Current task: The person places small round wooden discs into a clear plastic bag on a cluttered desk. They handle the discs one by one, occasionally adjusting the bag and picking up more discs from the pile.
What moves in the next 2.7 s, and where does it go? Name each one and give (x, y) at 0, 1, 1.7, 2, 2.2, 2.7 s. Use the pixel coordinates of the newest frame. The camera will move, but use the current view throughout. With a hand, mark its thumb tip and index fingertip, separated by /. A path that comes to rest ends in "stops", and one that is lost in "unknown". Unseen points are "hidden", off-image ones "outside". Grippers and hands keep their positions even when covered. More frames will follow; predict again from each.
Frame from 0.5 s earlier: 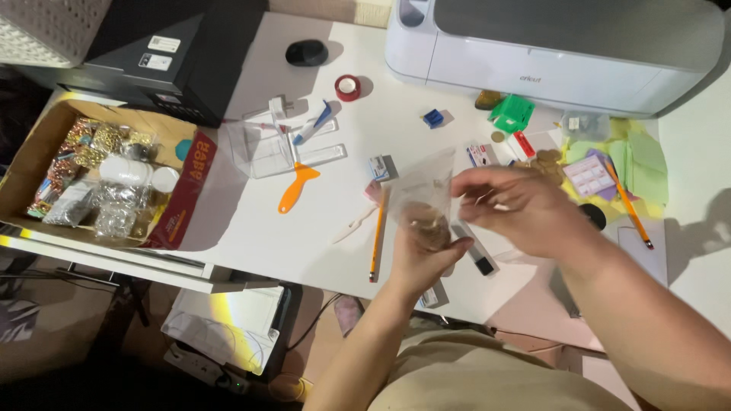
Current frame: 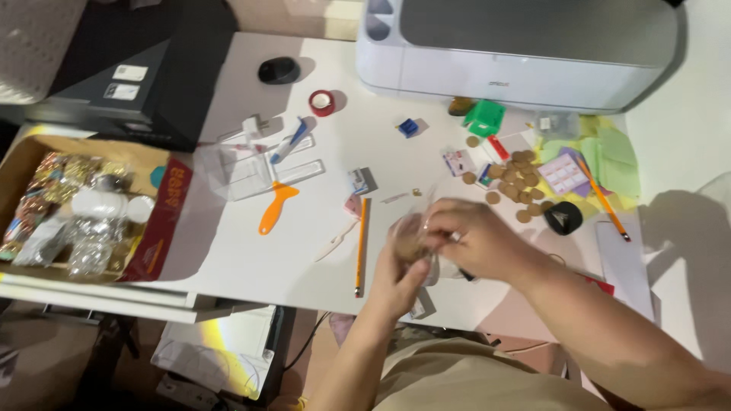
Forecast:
clear plastic bag of wooden discs: (411, 240) (343, 272) (411, 291) (417, 265) (414, 252) (415, 248)
bunch of round wooden discs: (521, 175) (525, 171) (508, 188) (529, 185) (517, 205) (493, 206)
left hand: (431, 258)/(414, 213) (320, 257)/(334, 254) (410, 285)/(418, 266) (436, 281)/(424, 251) (432, 272)/(421, 247) (429, 274)/(407, 243)
right hand: (423, 238)/(422, 235) (527, 167)/(524, 155) (518, 195)/(505, 180) (522, 184)/(522, 185) (514, 208)/(510, 198) (497, 221)/(486, 204)

